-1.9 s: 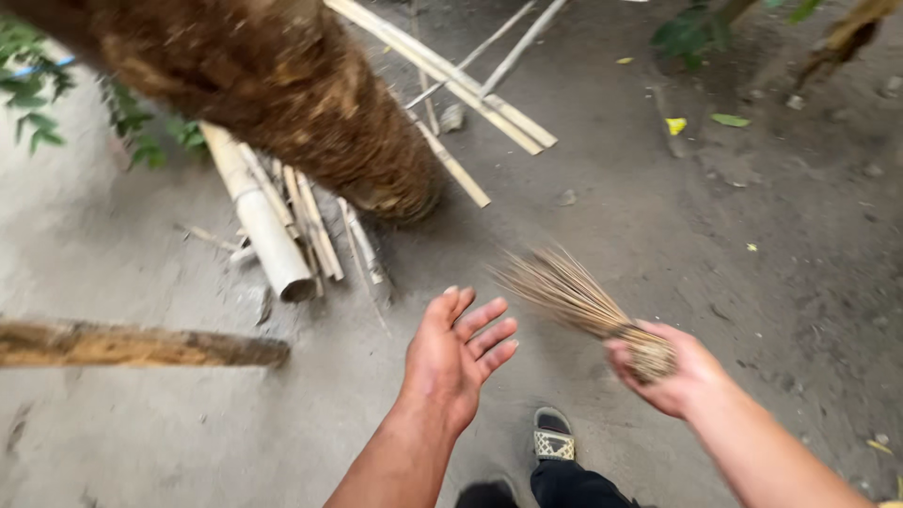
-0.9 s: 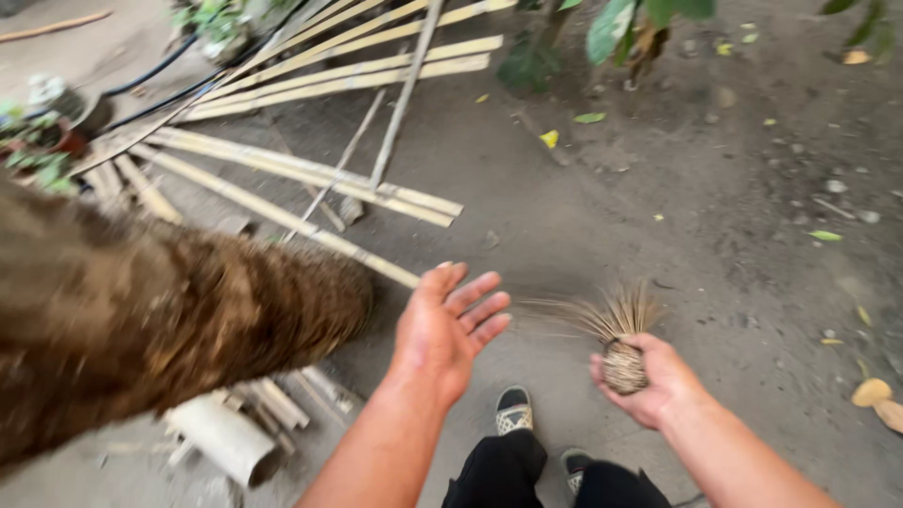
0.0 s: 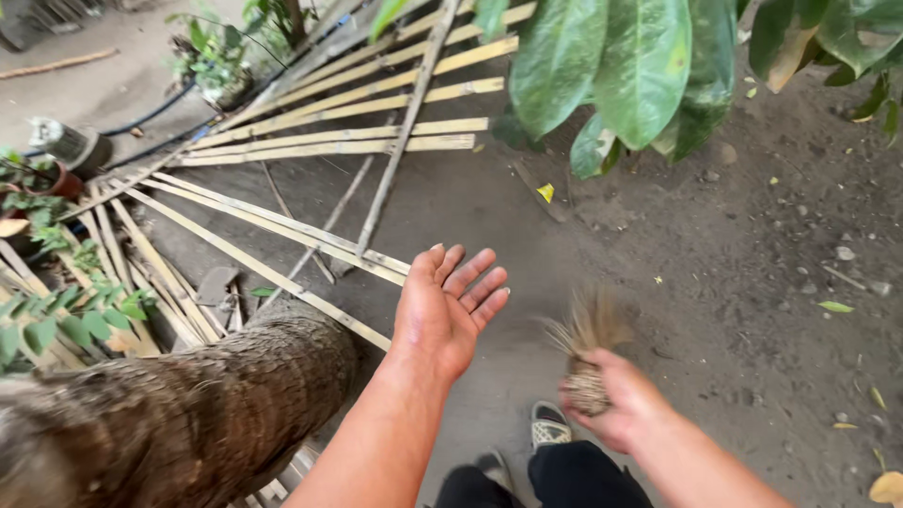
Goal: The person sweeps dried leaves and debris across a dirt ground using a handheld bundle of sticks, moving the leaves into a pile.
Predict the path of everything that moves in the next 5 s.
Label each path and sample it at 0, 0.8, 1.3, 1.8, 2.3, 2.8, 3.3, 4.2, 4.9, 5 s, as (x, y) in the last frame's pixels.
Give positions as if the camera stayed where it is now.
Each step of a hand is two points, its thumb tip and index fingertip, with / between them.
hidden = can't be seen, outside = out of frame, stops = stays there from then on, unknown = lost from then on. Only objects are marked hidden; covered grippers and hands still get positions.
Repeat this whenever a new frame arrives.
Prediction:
stick bundle broom: (588, 360) (565, 297) (483, 252) (420, 193) (405, 180) (467, 183) (494, 137) (504, 121) (518, 125) (516, 125)
left hand: (438, 252)/(461, 248) (416, 196)/(441, 196) (346, 159)/(389, 163) (324, 131)/(369, 138) (295, 105)/(344, 108) (305, 93)/(352, 105) (371, 37)/(412, 52) (373, 20)/(411, 35) (374, 41)/(410, 57) (379, 39)/(415, 55)
right hand: (584, 354)/(576, 365) (558, 294)/(555, 305) (497, 246)/(487, 257) (437, 189)/(427, 200) (418, 177)/(408, 187) (489, 188)/(478, 197) (516, 136)/(502, 149) (519, 114)/(506, 128) (536, 117)/(523, 132) (542, 121)/(525, 137)

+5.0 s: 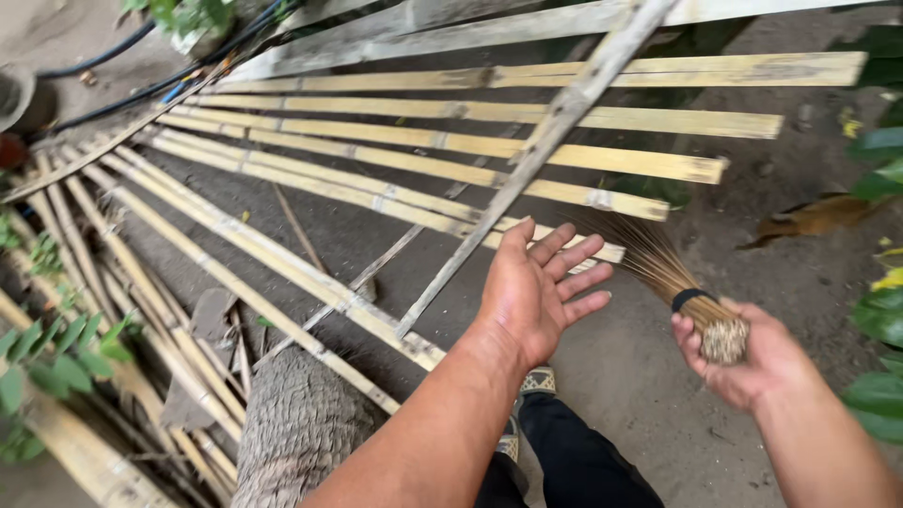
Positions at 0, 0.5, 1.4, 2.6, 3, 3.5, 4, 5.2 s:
stick bundle broom: (674, 282) (697, 311) (704, 374) outside outside outside outside outside
left hand: (529, 224)/(574, 227) (596, 219)/(637, 228) (648, 261)/(681, 272) outside outside outside outside outside
right hand: (726, 302)/(686, 306) (727, 319)/(696, 314) (741, 398)/(712, 396) outside outside outside outside outside

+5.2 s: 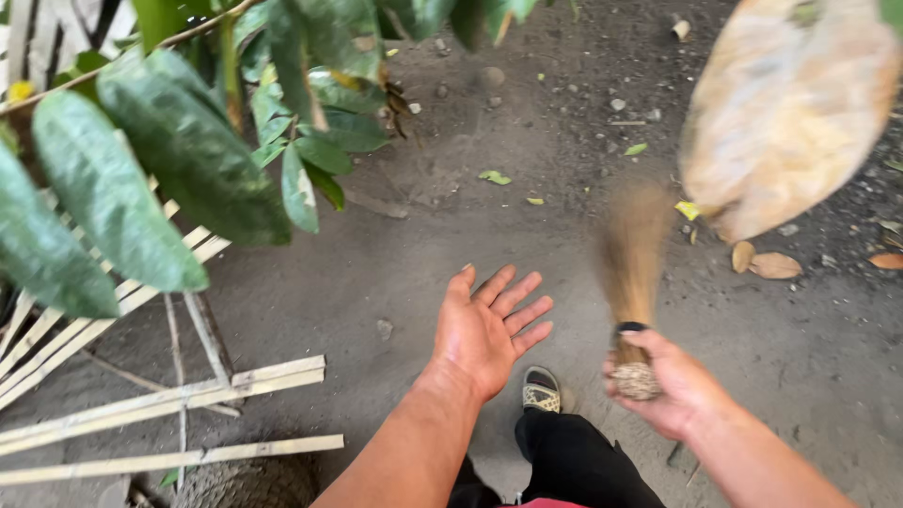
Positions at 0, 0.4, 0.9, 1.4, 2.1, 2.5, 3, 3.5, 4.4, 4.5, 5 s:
stick bundle broom: (632, 289) (516, 306) (434, 210) (506, 232) (633, 289) (799, 370) (893, 466) (887, 466) (807, 297) (756, 310) outside
left hand: (469, 271)/(513, 268) (397, 257)/(448, 250) (375, 211)/(426, 211) (386, 219)/(433, 222) (524, 214)/(565, 233) (630, 265)/(658, 284) (838, 324)/(859, 345) outside (813, 168)/(828, 206) (805, 161)/(826, 199) (791, 155)/(804, 177)
right hand: (631, 334)/(622, 341) (524, 288)/(515, 298) (483, 229)/(464, 232) (512, 254)/(507, 257) (654, 340)/(632, 343) (798, 394)/(772, 393) outside/(898, 501) (886, 479)/(858, 470) (757, 350)/(738, 347) (764, 341)/(738, 338) (862, 330)/(841, 335)

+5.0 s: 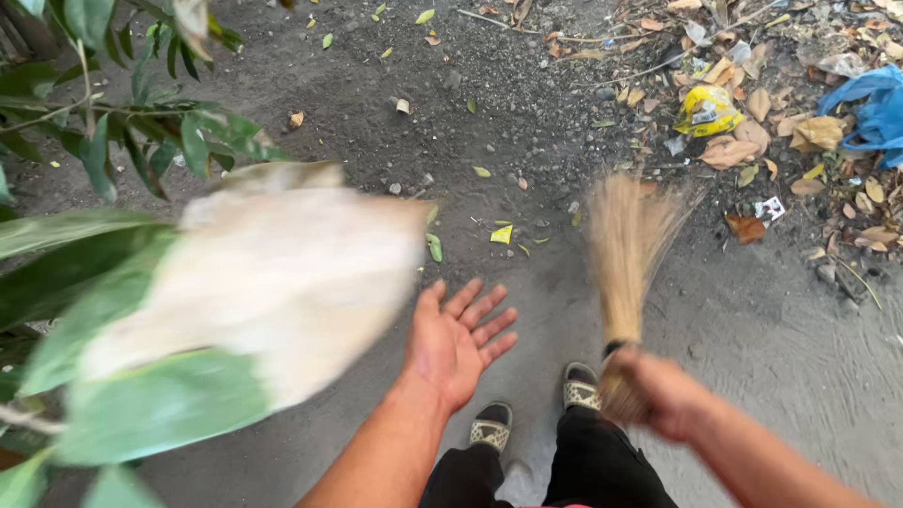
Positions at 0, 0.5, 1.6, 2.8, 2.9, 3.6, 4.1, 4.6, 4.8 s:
stick bundle broom: (624, 289) (627, 239) (616, 194) (535, 176) (540, 196) (576, 164) (543, 125) (552, 82) (539, 82)
left hand: (447, 292)/(480, 285) (518, 253)/(544, 244) (651, 231)/(659, 252) (553, 191)/(555, 202) (558, 191)/(567, 202) (594, 159)/(603, 168) (544, 153)/(548, 164) (535, 108)/(542, 120) (545, 106)/(547, 117)
right hand: (612, 359)/(605, 367) (630, 269)/(622, 285) (659, 270)/(636, 258) (699, 24)/(677, 58) (726, 24)/(701, 53) outside/(741, 31) outside/(676, 8) outside outside

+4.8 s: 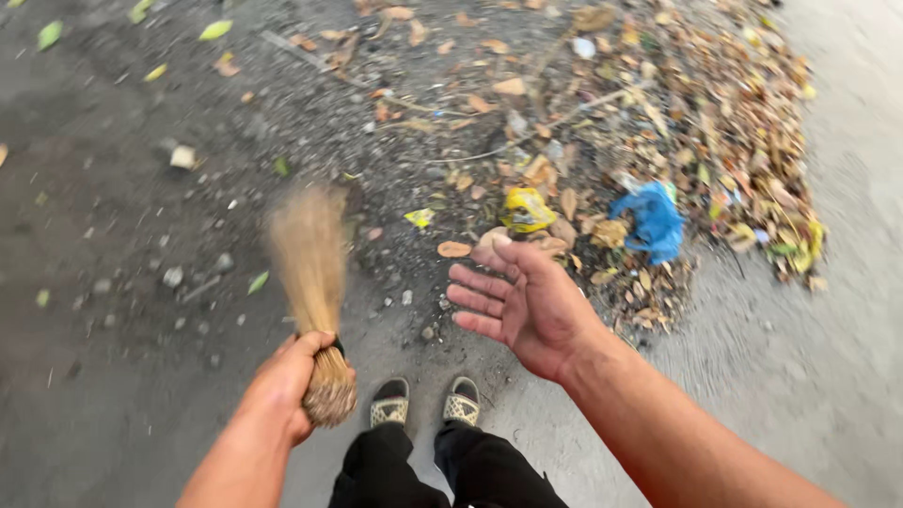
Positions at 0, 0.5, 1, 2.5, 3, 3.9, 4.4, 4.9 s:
stick bundle broom: (316, 296) (411, 242) (328, 312) (458, 292) (587, 253) (646, 255) (635, 291) (620, 314)
crumpled yellow snack packet: (526, 210) (526, 210) (526, 210) (526, 210) (550, 197) (733, 99) hidden hidden
left hand: (322, 338)/(328, 344) (396, 286)/(399, 281) (322, 329)/(333, 343) (470, 333)/(472, 335) (580, 292)/(574, 295) (513, 293)/(518, 290) (527, 302)/(527, 301) (536, 280)/(542, 274)
right hand: (503, 240)/(471, 254) (546, 244)/(514, 257) (559, 245)/(515, 258) (606, 319)/(561, 321) (627, 319)/(574, 333) (620, 328)/(609, 330) (635, 325)/(623, 325) (643, 334)/(634, 332)

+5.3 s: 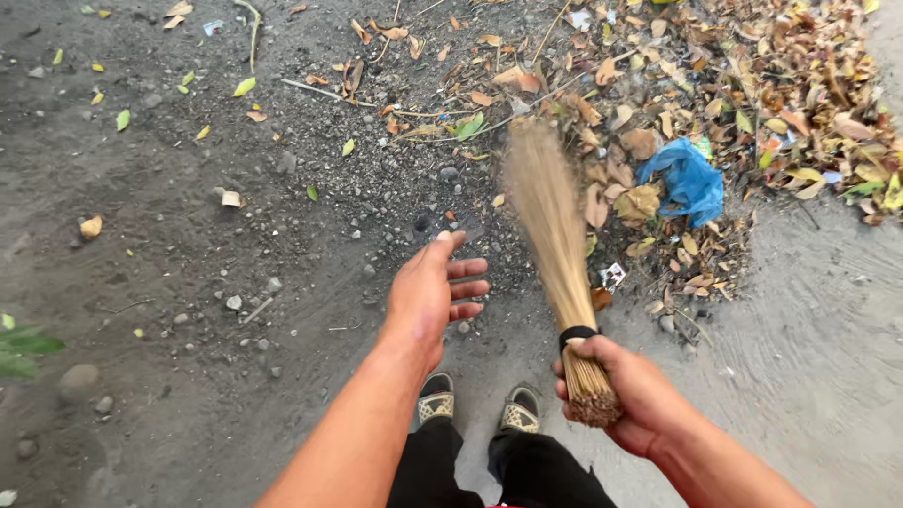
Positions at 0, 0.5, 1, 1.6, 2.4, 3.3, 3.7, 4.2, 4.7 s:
stick bundle broom: (562, 275) (573, 231) (497, 324) (660, 288) (744, 380) (768, 282) (757, 399) (805, 357) (809, 335)
blue plastic bag: (684, 181) (684, 181) (684, 181) (684, 181) (684, 181) (684, 181) (684, 181) outside outside
left hand: (444, 238)/(466, 236) (393, 252)/(416, 246) (375, 263)/(396, 256) (489, 259)/(506, 255) (653, 271)/(657, 269) (712, 283)/(708, 281) (724, 268)/(721, 267) (781, 261)/(773, 263) (778, 265)/(767, 267)
right hand: (580, 338)/(571, 340) (561, 307)/(556, 310) (502, 393)/(491, 406) (667, 362)/(651, 370) (766, 442)/(747, 454) (772, 356)/(750, 363) (755, 381)/(748, 387) (780, 420)/(764, 422) (788, 422)/(776, 423)

